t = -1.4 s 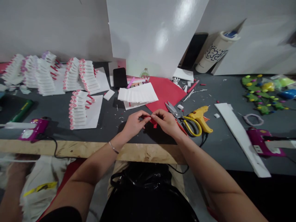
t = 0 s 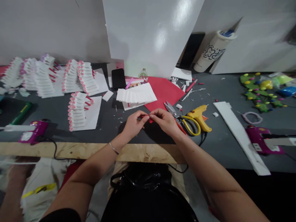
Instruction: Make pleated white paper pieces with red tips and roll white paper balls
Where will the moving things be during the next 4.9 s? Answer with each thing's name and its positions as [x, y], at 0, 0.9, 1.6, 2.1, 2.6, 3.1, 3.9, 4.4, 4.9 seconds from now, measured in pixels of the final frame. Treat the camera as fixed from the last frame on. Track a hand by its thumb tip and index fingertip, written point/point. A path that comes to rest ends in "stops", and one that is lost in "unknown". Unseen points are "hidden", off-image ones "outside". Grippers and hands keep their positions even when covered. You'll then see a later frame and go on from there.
left hand: [149, 117]/[147, 119] [148, 116]/[146, 118] [148, 117]/[148, 118] [147, 117]/[147, 117] [149, 119]/[148, 117] [144, 118]/[150, 116] [147, 117]/[147, 117] [148, 114]/[148, 113] [146, 117]/[149, 118]

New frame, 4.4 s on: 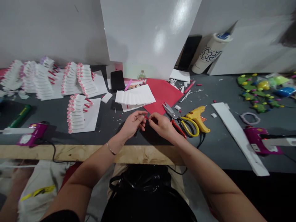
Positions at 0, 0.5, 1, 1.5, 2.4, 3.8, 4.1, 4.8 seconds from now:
left hand: [146, 116]/[147, 114] [144, 118]/[148, 120] [148, 120]/[144, 120] [149, 120]/[144, 118] [149, 122]/[143, 121] [146, 120]/[142, 119] [146, 121]/[143, 121] [150, 125]/[148, 125]
right hand: [149, 121]/[149, 122] [148, 123]/[147, 123] [149, 121]/[148, 122] [150, 119]/[149, 119] [148, 121]/[148, 122] [191, 117]/[192, 117] [197, 120]/[199, 119] [151, 123]/[150, 125]

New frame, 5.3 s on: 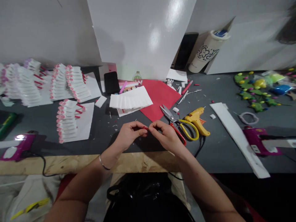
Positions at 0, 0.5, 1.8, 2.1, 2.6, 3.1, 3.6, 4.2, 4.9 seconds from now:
small red paper piece: [147, 129] [147, 128] [144, 126] [142, 120] [155, 129] [147, 107] [146, 109] [148, 110] [149, 111]
scissors with red and yellow handles: [178, 123] [178, 123] [178, 123] [178, 123] [174, 122] [179, 130] [171, 132] [171, 135] [169, 137]
left hand: [149, 132]/[146, 130] [148, 128]/[147, 128] [147, 128]/[144, 128] [146, 123]/[141, 124] [162, 131]/[153, 134] [155, 107]/[146, 112] [151, 109]/[144, 113] [153, 111]/[145, 114] [157, 113]/[147, 116]
right hand: [149, 129]/[149, 131] [151, 129]/[151, 132] [174, 129]/[175, 133] [194, 130]/[193, 134] [181, 135]/[181, 130] [175, 139]/[173, 126] [165, 137]/[167, 131] [165, 138]/[166, 132] [162, 139]/[164, 136]

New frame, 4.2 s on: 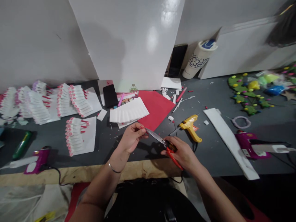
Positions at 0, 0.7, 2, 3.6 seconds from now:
small red paper piece: [143, 128] [145, 128] [154, 134] [152, 130]
scissors with red and yellow handles: [166, 146] [165, 147] [171, 141] [171, 141]
yellow hot glue gun: [190, 125] [190, 125] [190, 125] [179, 146]
left hand: [148, 130]/[141, 131] [151, 132]/[144, 132] [156, 138]/[152, 137] [155, 133]/[153, 133]
right hand: [162, 149]/[162, 143] [159, 151]/[160, 146] [159, 139]/[156, 140] [171, 154]/[168, 153]

